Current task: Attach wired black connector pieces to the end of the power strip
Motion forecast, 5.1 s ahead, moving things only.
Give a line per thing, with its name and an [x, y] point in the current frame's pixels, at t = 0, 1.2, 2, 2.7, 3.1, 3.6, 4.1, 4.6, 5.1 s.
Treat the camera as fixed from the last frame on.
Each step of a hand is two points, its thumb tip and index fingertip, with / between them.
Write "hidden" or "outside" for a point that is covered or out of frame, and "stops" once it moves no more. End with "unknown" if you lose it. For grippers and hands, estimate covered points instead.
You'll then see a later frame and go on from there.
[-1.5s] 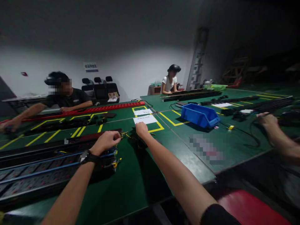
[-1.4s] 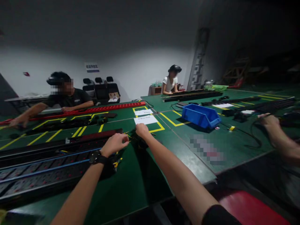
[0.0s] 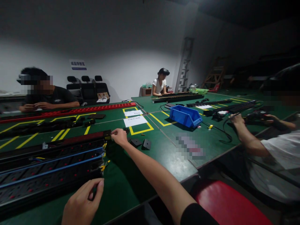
small black connector with yellow wire: hidden [129, 148] [129, 148] [129, 148] [129, 148] [129, 148] [129, 148] [126, 150] [124, 153]
right hand: [113, 136]/[112, 134] [141, 132]/[141, 133] [186, 146]/[198, 136] [186, 143]/[191, 133] [162, 152]/[160, 144] [131, 151]/[130, 149] unknown

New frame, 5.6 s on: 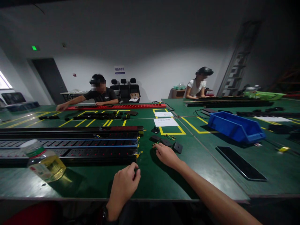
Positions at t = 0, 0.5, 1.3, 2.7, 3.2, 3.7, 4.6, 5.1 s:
small black connector with yellow wire: [155, 146] [157, 146] hidden [153, 150] [145, 148] [144, 148] [144, 151] [144, 153]
left hand: [137, 170]/[138, 172] [137, 169]/[137, 173] [136, 170]/[137, 173] [150, 161]/[150, 162] [145, 150]/[144, 149] [143, 150]/[143, 148] [136, 150]/[137, 151] [136, 148]/[136, 150]
right hand: [158, 150]/[153, 148] [157, 148]/[155, 142] [155, 148]/[156, 149] [151, 147]/[151, 150] [143, 145]/[143, 149] [144, 146]/[145, 148] [146, 154]/[142, 151] [144, 155]/[142, 154]

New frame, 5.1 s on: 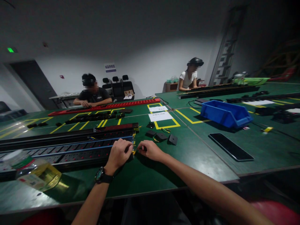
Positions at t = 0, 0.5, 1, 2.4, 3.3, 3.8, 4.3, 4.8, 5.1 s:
left hand: [131, 146]/[132, 148] [132, 147]/[133, 147] [131, 146]/[133, 146] [137, 153]/[133, 149] [136, 153]/[138, 149] stops

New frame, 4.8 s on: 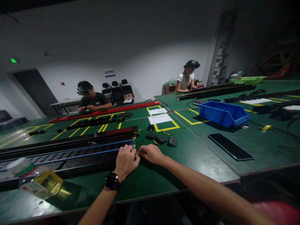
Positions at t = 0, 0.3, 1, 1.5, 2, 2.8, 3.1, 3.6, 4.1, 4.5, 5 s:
right hand: [141, 153]/[139, 153] [141, 153]/[139, 153] [142, 155]/[139, 153] [142, 155]/[139, 153] [142, 155]/[139, 153] [140, 153]/[140, 152] [139, 153]/[140, 152] [142, 153]/[143, 151] [169, 133]/[166, 133] [170, 134]/[172, 138] [166, 133]/[169, 136]

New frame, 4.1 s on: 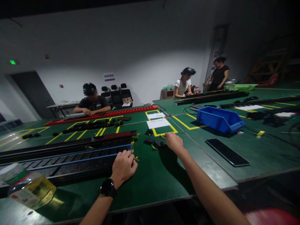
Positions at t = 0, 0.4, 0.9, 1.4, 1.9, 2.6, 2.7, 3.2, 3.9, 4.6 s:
square black wired connector: [170, 146] [170, 145] [168, 144] [155, 145] [148, 152] [144, 157] [144, 157] [144, 157] [140, 156] [141, 156]
left hand: [133, 160]/[133, 162] [134, 160]/[133, 162] [138, 160]/[134, 161] [139, 161]/[134, 161] [138, 160]/[133, 162] [139, 161]/[134, 162] [139, 161]/[134, 162] [139, 162]/[134, 161] [135, 161]/[133, 161] [135, 161]/[133, 161]
right hand: [168, 138]/[165, 137] [168, 139]/[171, 143] [165, 138]/[168, 141] [151, 139]/[155, 142] [147, 144]/[149, 151] [142, 160]/[142, 158] [142, 161]/[142, 158] [141, 163]/[143, 159] [137, 160]/[140, 157] [138, 160]/[140, 157]

